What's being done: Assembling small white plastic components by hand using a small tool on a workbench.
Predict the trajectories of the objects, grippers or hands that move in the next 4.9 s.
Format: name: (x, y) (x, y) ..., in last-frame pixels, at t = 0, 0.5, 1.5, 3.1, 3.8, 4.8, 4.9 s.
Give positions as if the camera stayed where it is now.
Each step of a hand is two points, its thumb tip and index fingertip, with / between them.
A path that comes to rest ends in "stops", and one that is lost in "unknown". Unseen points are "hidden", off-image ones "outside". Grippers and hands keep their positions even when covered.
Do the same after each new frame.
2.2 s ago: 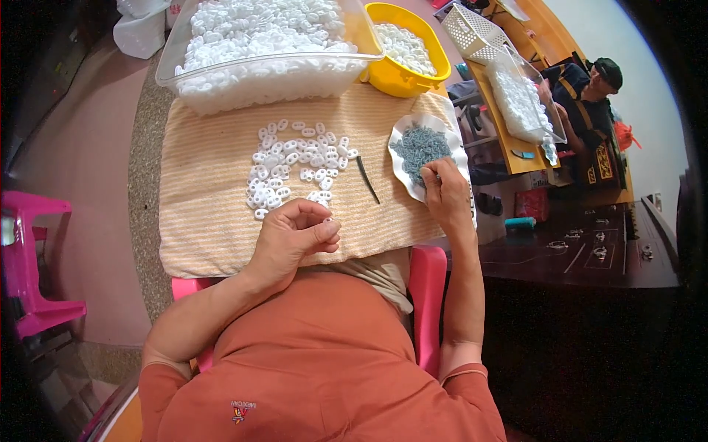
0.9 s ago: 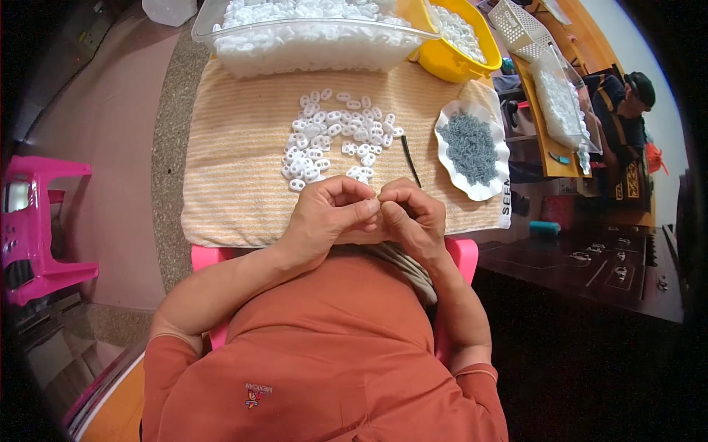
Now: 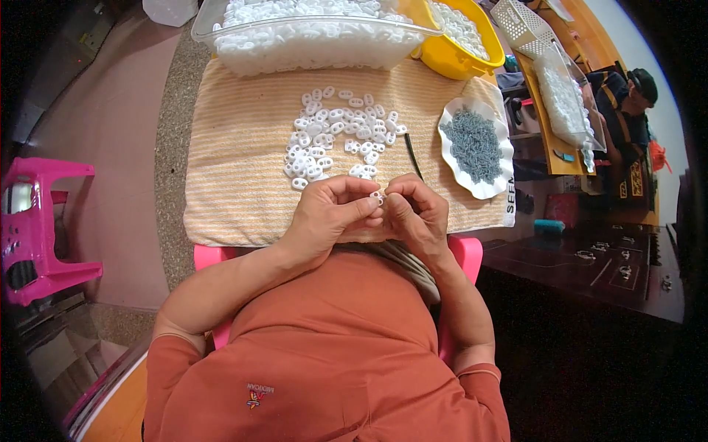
right hand: (391, 197)/(390, 203) (391, 198)/(390, 204) (388, 199)/(386, 206) (388, 198)/(383, 205) (394, 194)/(387, 193) (394, 145)/(394, 138) (394, 147)/(394, 139)

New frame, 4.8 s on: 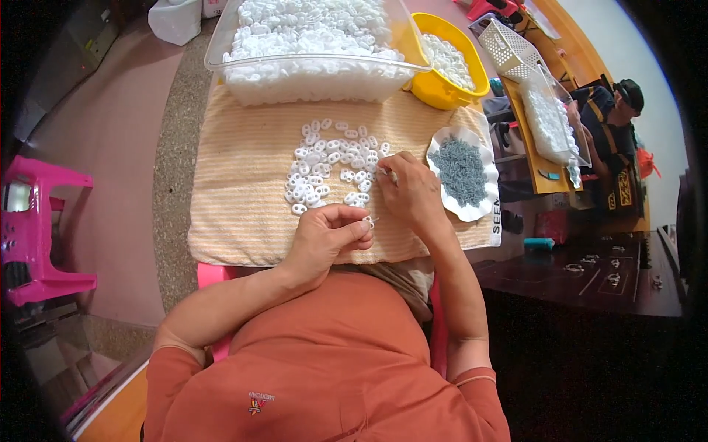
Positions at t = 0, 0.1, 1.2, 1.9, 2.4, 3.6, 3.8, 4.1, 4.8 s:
white oval two-hole plastic housing: (382, 169) (381, 169) hidden (392, 203) (387, 213) (385, 220) stops
right hand: (385, 173)/(385, 167) (385, 175)/(385, 167) (395, 206)/(386, 198) (395, 211)/(393, 192) (388, 222)/(383, 203) (390, 226)/(383, 209) stops

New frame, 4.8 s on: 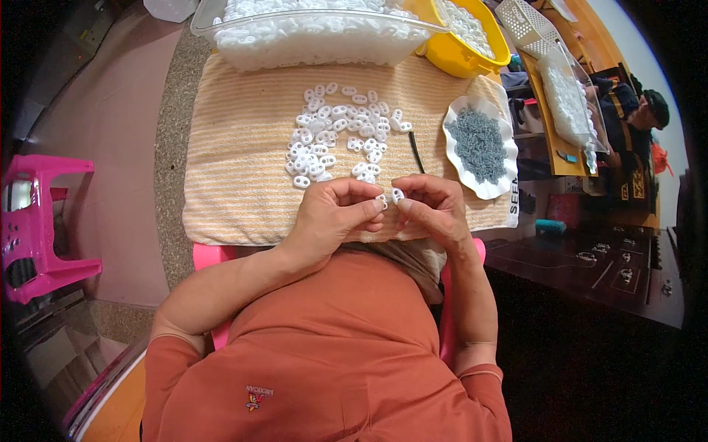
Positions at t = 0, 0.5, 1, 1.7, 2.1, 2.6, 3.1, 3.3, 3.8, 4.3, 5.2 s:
white oval two-hole plastic housing: (397, 197) (394, 199) (391, 200) (390, 201) (391, 201) (395, 202) (390, 206) (390, 209) (391, 209) (390, 207) (394, 196)
left hand: (378, 201)/(380, 195) (378, 202)/(380, 196) (379, 202)/(381, 196) (378, 202)/(380, 196) (378, 202)/(381, 195) (382, 203)/(386, 198) (382, 206)/(383, 205) (383, 208)/(383, 208) (384, 209)/(381, 212) (382, 205)/(381, 204) (356, 178)/(361, 176)
right hand: (402, 203)/(394, 184) (398, 206)/(391, 188) (395, 208)/(387, 190) (394, 208)/(386, 190) (397, 207)/(387, 188) (405, 208)/(392, 190) (399, 216)/(388, 195) (397, 219)/(388, 197) (397, 220)/(389, 196) (390, 221)/(385, 193) (389, 212)/(392, 188)

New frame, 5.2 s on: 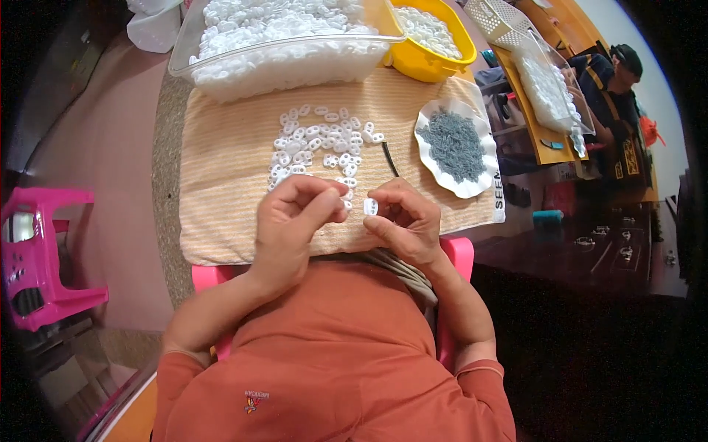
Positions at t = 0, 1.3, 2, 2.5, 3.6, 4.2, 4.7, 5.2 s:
white oval two-hole plastic housing: (371, 207) (364, 203) (366, 205) (365, 206) (363, 201) (380, 198) (445, 134) hidden
left hand: (328, 194)/(333, 191) (106, 307)/(169, 313) (32, 303)/(103, 317) (26, 289)/(110, 311) (62, 313)/(226, 350) unknown
right hand: (368, 222)/(368, 199) (362, 218)/(362, 197) (362, 219)/(362, 198) (363, 218)/(363, 199) (363, 216)/(364, 194) (378, 207)/(379, 188) (437, 144)/(445, 123) (459, 35)/(471, 30)

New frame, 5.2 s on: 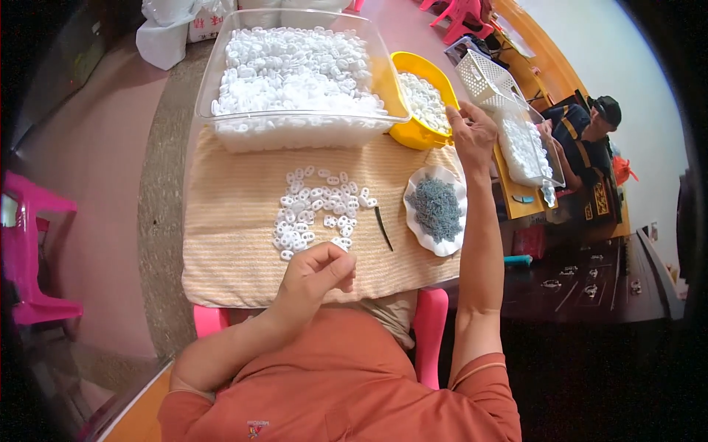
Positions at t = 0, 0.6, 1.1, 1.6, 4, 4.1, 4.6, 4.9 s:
left hand: (349, 259)/(351, 271) (336, 243)/(337, 254) (333, 238)/(335, 249) (319, 226)/(322, 239) (350, 264)/(348, 259) (353, 268)/(350, 259) (354, 271)/(354, 262) (356, 272)/(355, 264)
right hand: (450, 109)/(460, 103) (389, 198)/(388, 185) (366, 209)/(368, 205) (359, 220)/(357, 211) (360, 264)/(352, 259) (362, 268)/(356, 260) (432, 231)/(434, 221) (435, 228)/(436, 220)

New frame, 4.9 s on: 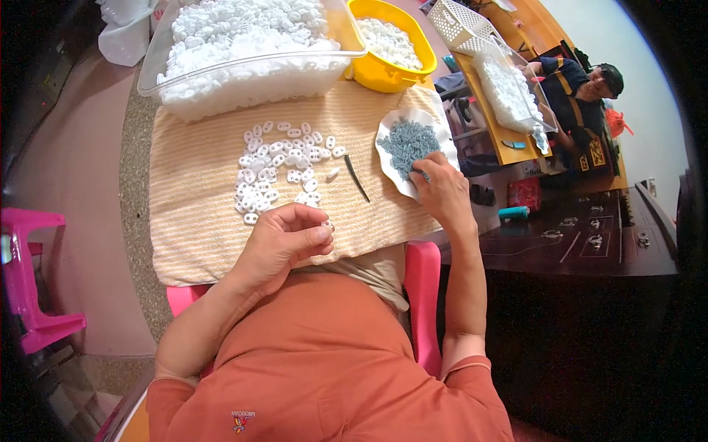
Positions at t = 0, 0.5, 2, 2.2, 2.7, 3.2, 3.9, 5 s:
tiny gray metal spring: hidden hidden (368, 208) (343, 223) (337, 224) (334, 220) stops
left hand: (325, 229)/(324, 221) (325, 229)/(323, 221) (333, 226)/(337, 226) (332, 226)/(338, 228) (330, 225)/(337, 231) (326, 220)/(334, 226) (326, 221)/(333, 223) unknown
right hand: (417, 176)/(419, 167) (416, 172)/(421, 170) (375, 211)/(378, 209) (351, 228)/(355, 223) (345, 228)/(344, 223) (338, 225)/(341, 220) (340, 222)/(340, 220) (341, 224)/(340, 226)

